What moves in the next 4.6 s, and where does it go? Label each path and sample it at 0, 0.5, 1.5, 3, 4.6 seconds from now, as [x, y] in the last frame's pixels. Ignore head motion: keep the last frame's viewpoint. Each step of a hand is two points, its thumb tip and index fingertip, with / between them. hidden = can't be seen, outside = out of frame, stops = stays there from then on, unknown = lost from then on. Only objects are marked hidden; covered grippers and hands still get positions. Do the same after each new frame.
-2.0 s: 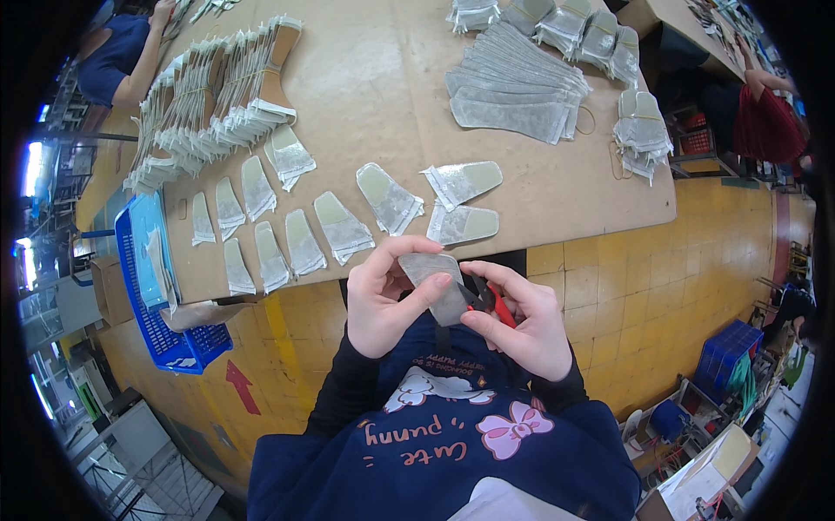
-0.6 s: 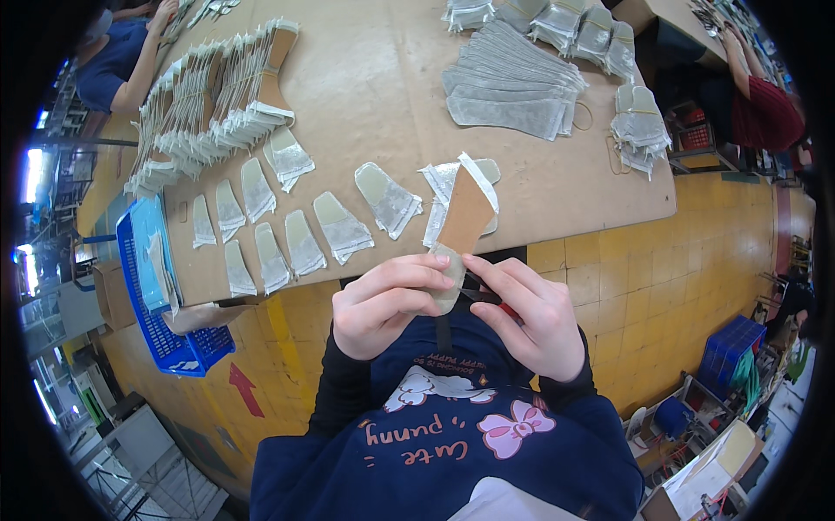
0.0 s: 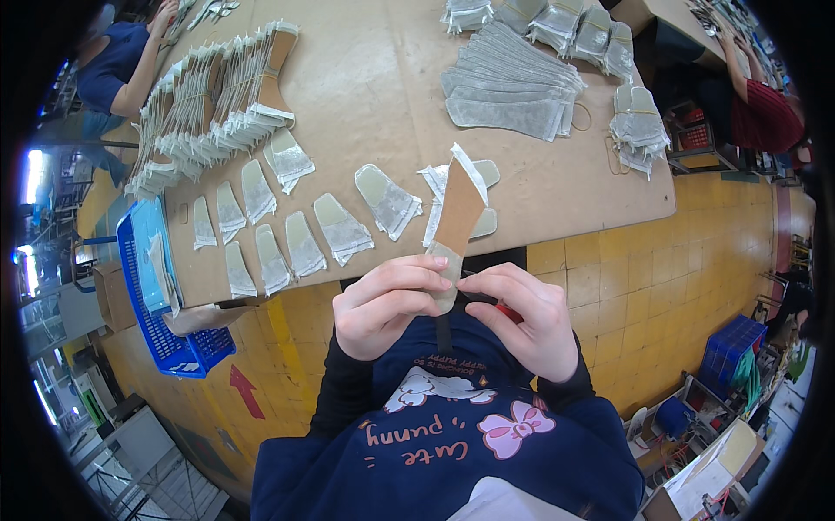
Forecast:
red-handled thread snips: [506, 310] [508, 294] [550, 286] [523, 292] [515, 306]
long grey and tan shoe piece: [455, 224] [475, 232] [453, 311] [484, 237] [483, 252]
left hand: [436, 299]/[433, 300] [447, 301]/[439, 305] [424, 274]/[406, 245] [452, 317]/[448, 310] [454, 308]/[443, 313]
right hand: [472, 307]/[466, 283] [479, 296]/[477, 269] [557, 275]/[552, 227] [487, 321]/[481, 296] [477, 320]/[473, 291]

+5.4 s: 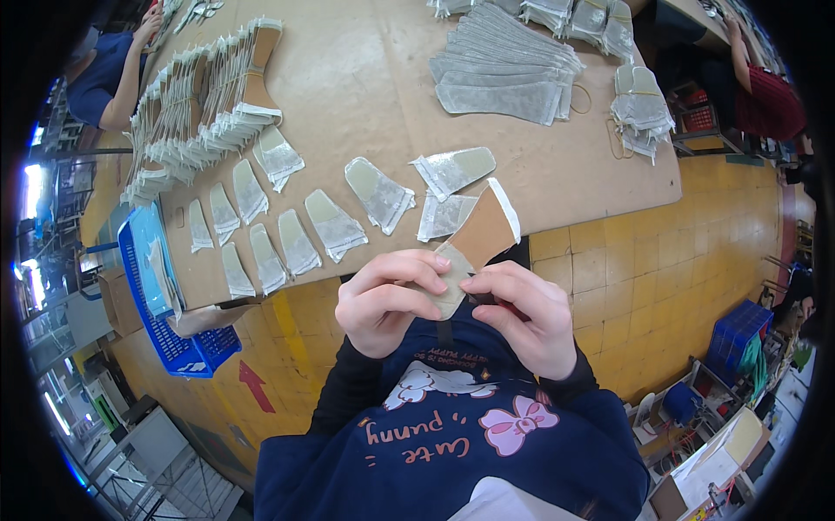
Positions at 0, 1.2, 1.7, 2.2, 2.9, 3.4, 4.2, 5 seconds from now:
red-handled thread snips: [502, 305] hidden hidden [596, 191] [606, 181] stops
long grey and tan shoe piece: [475, 242] [469, 224] [460, 223] [440, 296] [433, 255] [455, 253] [476, 242] [555, 211]
small pale green and silver tab: [454, 169] [454, 169] [454, 169] [454, 169] [454, 169] [454, 169] [454, 169] [473, 165]
left hand: [444, 301]/[436, 305] [446, 299]/[441, 294] [445, 299]/[442, 296] [411, 248]/[402, 225] [404, 226]/[393, 207] [453, 241]/[417, 190] [471, 253]/[432, 184] [460, 183]/[473, 144]
right hand: [473, 313]/[466, 281] [475, 304]/[471, 275] [477, 296]/[470, 265] [582, 190]/[591, 162] [461, 282]/[445, 247] [467, 282]/[462, 248] [496, 263]/[494, 238] [568, 210]/[567, 204]

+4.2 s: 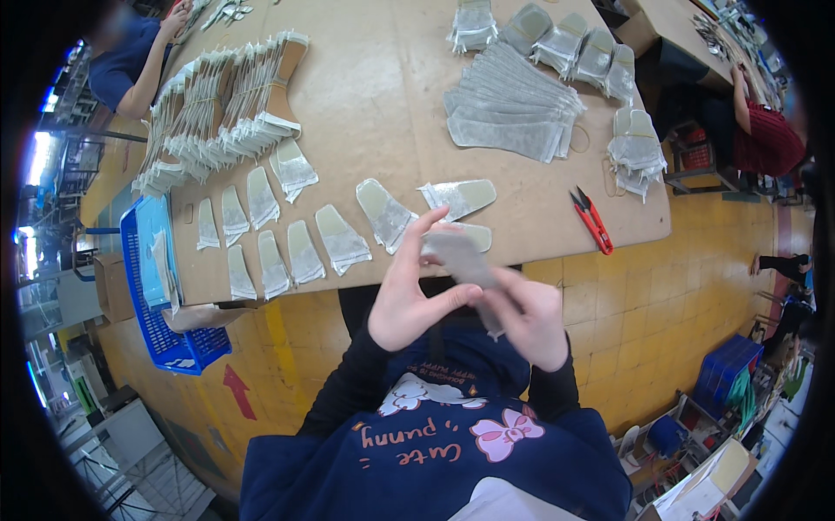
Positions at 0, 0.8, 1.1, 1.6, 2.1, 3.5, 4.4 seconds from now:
long grey and tan shoe piece: [472, 271] [547, 247] [542, 248] [493, 250] [486, 246] [514, 244] [514, 244]
long grey and tan shoe piece: hidden hidden hidden hidden hidden [539, 216] [521, 207]
small pale green and silver tab: [459, 197] [475, 199] [496, 198] [490, 192] [490, 192] [490, 184] [487, 182]
left hand: [468, 280]/[438, 214] [461, 215]/[477, 180] [487, 207]/[505, 183] [449, 242]/[446, 239] [456, 243]/[450, 238] [484, 198]/[482, 194] [496, 199]/[493, 178]
right hand: [490, 291]/[490, 268] [560, 247]/[559, 241] [554, 250]/[552, 244] [507, 247]/[507, 246] [497, 239]/[500, 239] [545, 204]/[543, 201] [532, 198]/[536, 197]

